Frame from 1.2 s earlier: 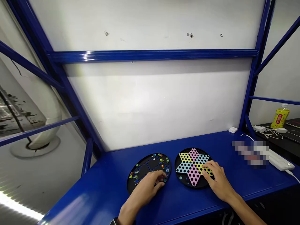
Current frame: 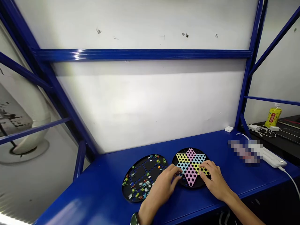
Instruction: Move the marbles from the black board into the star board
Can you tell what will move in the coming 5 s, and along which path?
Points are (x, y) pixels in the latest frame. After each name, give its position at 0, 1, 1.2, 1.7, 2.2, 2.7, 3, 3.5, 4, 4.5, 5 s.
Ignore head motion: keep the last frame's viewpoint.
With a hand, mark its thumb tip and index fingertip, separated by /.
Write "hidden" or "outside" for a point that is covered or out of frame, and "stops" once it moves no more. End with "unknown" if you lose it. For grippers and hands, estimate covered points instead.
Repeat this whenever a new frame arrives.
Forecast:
left hand: (179, 176)/(182, 175) (155, 168)/(159, 161) (158, 165)/(159, 161) (172, 169)/(176, 170) (134, 172)/(142, 166) (129, 186)/(135, 180) (138, 173)/(142, 171) (177, 173)/(182, 172) (136, 178)/(143, 174) (144, 184)/(149, 179) (149, 186)/(150, 187)

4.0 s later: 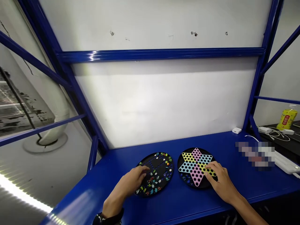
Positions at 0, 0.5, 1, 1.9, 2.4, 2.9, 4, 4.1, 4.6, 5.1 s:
left hand: (143, 174)/(149, 171) (151, 180)/(156, 175) (155, 182)/(156, 184) (151, 192)/(156, 188) (183, 162)/(183, 160) (166, 182)/(170, 179) (156, 155)/(157, 153) (158, 156)/(158, 154) (183, 158)/(182, 159) (143, 158)/(143, 159)

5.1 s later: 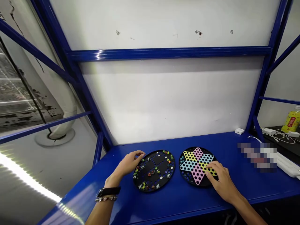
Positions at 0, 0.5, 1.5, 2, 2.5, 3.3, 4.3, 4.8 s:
bunch of dark red marbles: hidden hidden hidden hidden hidden hidden (181, 186) (192, 186)
left hand: (145, 154)/(146, 156) (151, 172)/(152, 171) (143, 159)/(145, 156) (147, 161)/(149, 160) (148, 186)/(151, 186) (157, 189)/(160, 186) (174, 177)/(180, 173) (169, 174)/(172, 173)
right hand: (207, 170)/(205, 171) (207, 171)/(205, 171) (206, 171)/(205, 171) (206, 171)/(205, 170) (206, 171)/(205, 172) (206, 170)/(205, 171) (179, 169)/(177, 179) (191, 173)/(187, 173)

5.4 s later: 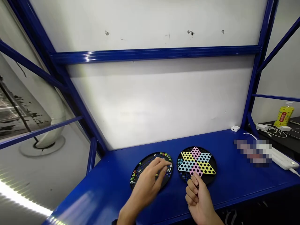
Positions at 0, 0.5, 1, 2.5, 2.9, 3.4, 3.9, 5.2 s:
left hand: (164, 168)/(170, 166) (132, 176)/(138, 175) (143, 165)/(145, 166) (205, 182)/(206, 182) (147, 163)/(149, 159) (135, 173)/(136, 172) (168, 164)/(169, 163) (145, 169)/(150, 164)
right hand: (195, 171)/(196, 185) (198, 161)/(209, 173) (193, 168)/(203, 178) (218, 162)/(210, 173) (217, 163)/(209, 172) (217, 163)/(209, 172) (216, 163)/(209, 173) (212, 164)/(208, 175)

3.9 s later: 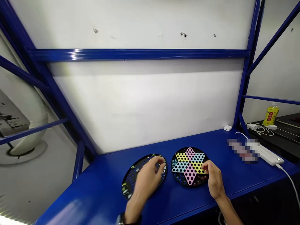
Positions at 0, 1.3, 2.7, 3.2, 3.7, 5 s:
left hand: (161, 166)/(163, 165) (138, 172)/(143, 167) (111, 107)/(113, 107) (182, 131)/(190, 135) (134, 166)/(137, 165) (140, 198)/(142, 193)

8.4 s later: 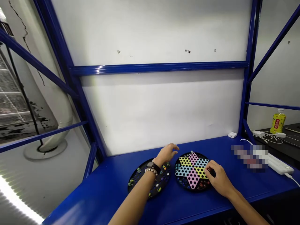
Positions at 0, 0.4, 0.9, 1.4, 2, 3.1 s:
left hand: (177, 152)/(179, 151) (164, 156)/(165, 155) (167, 161)/(167, 160) (171, 163)/(169, 167) (170, 164)/(169, 165) (157, 160)/(157, 162)
right hand: (205, 169)/(207, 176) (195, 153)/(194, 153) (197, 148)/(199, 152) stops

